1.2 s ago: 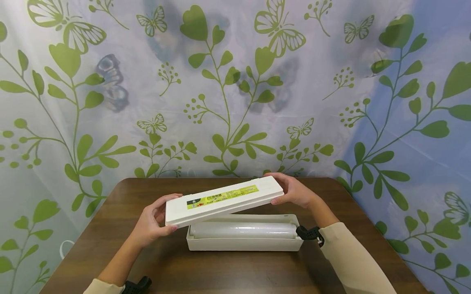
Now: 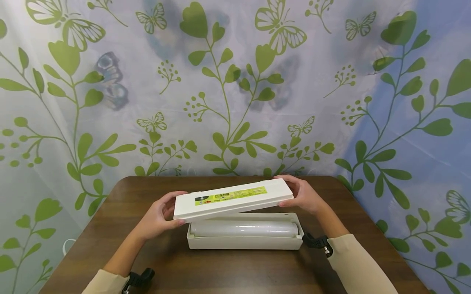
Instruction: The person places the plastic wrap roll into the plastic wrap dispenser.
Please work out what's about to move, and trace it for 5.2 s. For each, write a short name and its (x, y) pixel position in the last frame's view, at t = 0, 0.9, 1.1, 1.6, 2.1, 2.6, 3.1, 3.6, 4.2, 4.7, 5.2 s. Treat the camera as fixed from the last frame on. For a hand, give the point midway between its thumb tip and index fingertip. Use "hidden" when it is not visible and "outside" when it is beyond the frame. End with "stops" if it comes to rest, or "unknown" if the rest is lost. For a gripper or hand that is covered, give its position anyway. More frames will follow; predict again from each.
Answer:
white dispenser lid with green label: (233, 198) (241, 203) (241, 205) (245, 210) (246, 213) (245, 216) (245, 217) stops
left hand: (188, 208) (194, 206) (195, 207) (199, 212) (202, 216) (201, 218) (201, 219) stops
right hand: (281, 191) (291, 203) (293, 205) (296, 212) (296, 215) (295, 217) (295, 220) stops

